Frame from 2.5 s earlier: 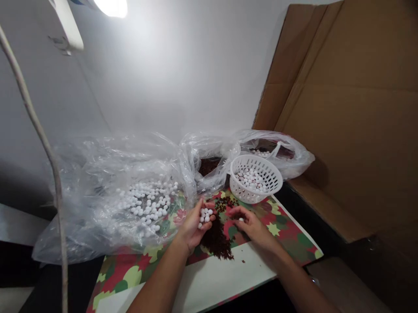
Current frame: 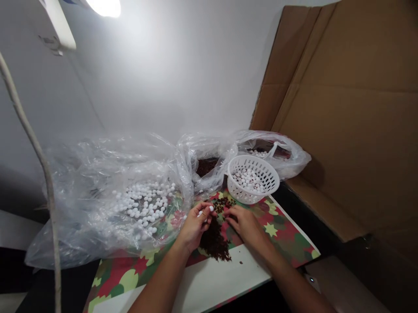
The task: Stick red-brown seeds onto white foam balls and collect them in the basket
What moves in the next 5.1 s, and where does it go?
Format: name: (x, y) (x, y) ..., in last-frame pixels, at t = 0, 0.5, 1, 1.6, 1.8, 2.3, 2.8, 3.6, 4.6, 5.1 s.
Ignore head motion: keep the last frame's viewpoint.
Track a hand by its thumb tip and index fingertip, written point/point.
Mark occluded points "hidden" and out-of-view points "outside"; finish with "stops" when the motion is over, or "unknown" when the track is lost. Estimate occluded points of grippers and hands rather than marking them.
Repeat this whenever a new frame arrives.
handful of white foam balls: (202, 216) (203, 216) (204, 217) (203, 216) (202, 217) (171, 205) (185, 215) (184, 214) (196, 214) (196, 213)
white foam ball: hidden hidden hidden (233, 220) (231, 221) (264, 185) hidden hidden hidden hidden
white foam ball: (212, 209) (216, 213) (217, 215) (216, 214) (216, 214) (252, 176) hidden hidden hidden hidden
left hand: (213, 207)/(213, 207) (217, 214)/(218, 213) (218, 215)/(220, 215) (218, 214)/(219, 214) (217, 214)/(218, 214) (188, 200)/(189, 200) (188, 221)/(191, 218) (185, 198)/(188, 206) (204, 207)/(206, 204) (208, 211)/(206, 205)
right hand: (229, 218)/(224, 217) (225, 220)/(225, 221) (225, 220)/(226, 222) (219, 218)/(222, 219) (219, 217)/(222, 217) (249, 181)/(248, 175) (206, 205)/(201, 205) (212, 208)/(208, 204) (220, 211)/(216, 213) (220, 218)/(216, 219)

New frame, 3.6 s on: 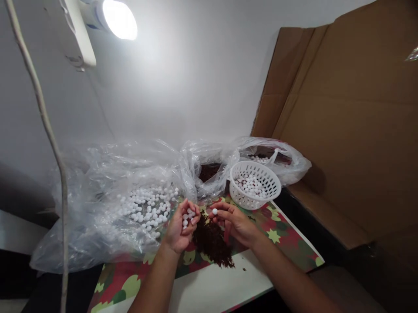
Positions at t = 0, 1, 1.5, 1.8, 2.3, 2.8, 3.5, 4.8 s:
handful of white foam balls: (188, 217) (200, 218) (200, 217) (201, 218) (202, 219) (201, 219) (203, 219) (204, 221)
left hand: (189, 202)/(192, 210) (208, 211)/(210, 208) (212, 215)/(210, 209) (213, 215)/(209, 215) (215, 217)/(213, 217) (217, 220)/(212, 219) (217, 220)/(211, 219) (218, 219)/(216, 221)
right hand: (216, 212)/(212, 208) (223, 216)/(219, 218) (223, 223)/(220, 223) (222, 222)/(221, 221) (219, 222)/(220, 222) (220, 221)/(220, 222) (219, 222)/(216, 219) (225, 221)/(226, 224)

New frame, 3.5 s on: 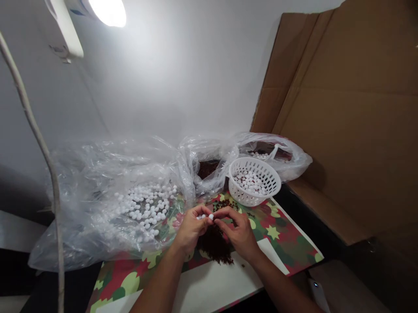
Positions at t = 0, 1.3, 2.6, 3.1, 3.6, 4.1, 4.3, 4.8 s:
right hand: (217, 220)/(214, 217) (223, 219)/(224, 222) (221, 213)/(222, 211) (220, 218)/(219, 219) (218, 218)/(220, 219) (219, 220)/(216, 214) stops

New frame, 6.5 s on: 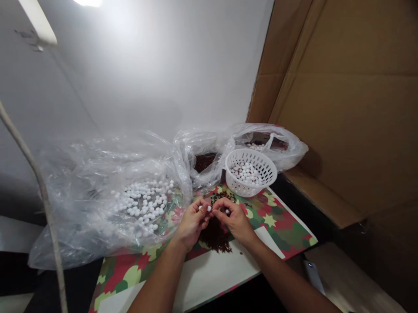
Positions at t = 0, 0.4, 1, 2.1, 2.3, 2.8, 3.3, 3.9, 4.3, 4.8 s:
handful of white foam balls: (201, 210) (201, 209) (197, 219) hidden hidden hidden hidden hidden hidden hidden
white foam ball: (227, 211) (226, 211) (239, 203) hidden hidden hidden hidden hidden hidden hidden
white foam ball: (209, 208) (211, 210) (235, 199) hidden hidden hidden hidden hidden hidden hidden
white foam ball: hidden hidden (199, 206) (210, 208) (210, 208) (212, 209) hidden hidden hidden hidden
left hand: (210, 204)/(206, 210) (211, 204)/(206, 211) (203, 201)/(203, 208) (213, 209)/(207, 210) (213, 209)/(207, 211) (213, 208)/(206, 206) (209, 204)/(207, 205) (213, 207)/(210, 207) (214, 208)/(211, 208) (215, 211)/(214, 210)
right hand: (214, 210)/(214, 212) (213, 211)/(215, 212) (228, 202)/(226, 200) (216, 208)/(212, 207) (216, 210)/(211, 208) (210, 214)/(208, 203) (225, 201)/(224, 203) (216, 209)/(215, 209) (214, 210)/(215, 210) (216, 211)/(218, 209)

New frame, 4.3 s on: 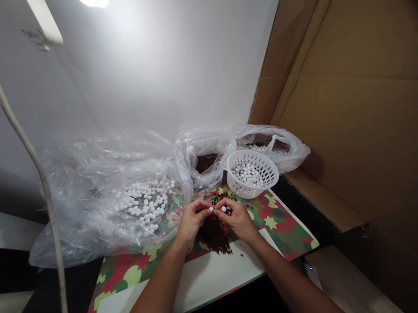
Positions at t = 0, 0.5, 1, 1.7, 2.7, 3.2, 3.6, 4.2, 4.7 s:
white foam ball: hidden hidden hidden (208, 207) (211, 206) (212, 209) (210, 209) (247, 156) hidden
white foam ball: hidden hidden hidden hidden hidden hidden hidden (199, 221) (201, 212)
left hand: (214, 209)/(211, 209) (216, 212)/(215, 211) (200, 198)/(201, 208) (209, 202)/(207, 206) (214, 206)/(212, 205) (216, 210)/(210, 211) (213, 208)/(209, 210) (207, 216)/(205, 204) (201, 197)/(206, 210)
right hand: (215, 211)/(216, 211) (217, 212)/(219, 210) (221, 197)/(226, 203) (219, 206)/(219, 207) (220, 205)/(217, 205) (217, 207)/(215, 207) (216, 208)/(211, 207) (246, 161)/(245, 156) (228, 226)/(226, 227)

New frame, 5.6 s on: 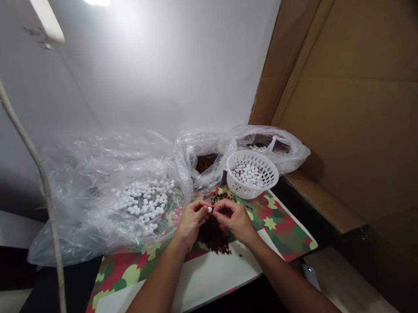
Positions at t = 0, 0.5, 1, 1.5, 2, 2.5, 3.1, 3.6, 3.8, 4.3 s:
white foam ball: (210, 210) (211, 211) (238, 219) (235, 215) (232, 211) (230, 211) hidden hidden hidden hidden
white foam ball: hidden hidden hidden (212, 209) (214, 211) (214, 214) (246, 160) hidden hidden hidden
handful of white foam balls: hidden hidden hidden hidden hidden hidden hidden hidden (142, 196) (179, 199)
left hand: (210, 206)/(210, 209) (213, 210)/(212, 211) (211, 217)/(205, 199) (214, 209)/(213, 204) (216, 212)/(216, 210) (216, 213)/(215, 212) (154, 194)/(150, 191) (152, 198)/(152, 199) (144, 195)/(146, 195) (183, 195)/(186, 188)
right hand: (214, 213)/(215, 213) (213, 213)/(216, 213) (230, 224)/(226, 220) (229, 230)/(230, 232) (219, 213)/(218, 213) (217, 212)/(219, 212) (249, 163)/(246, 158) (238, 204)/(227, 201) (236, 203)/(224, 198) (227, 202)/(222, 200)

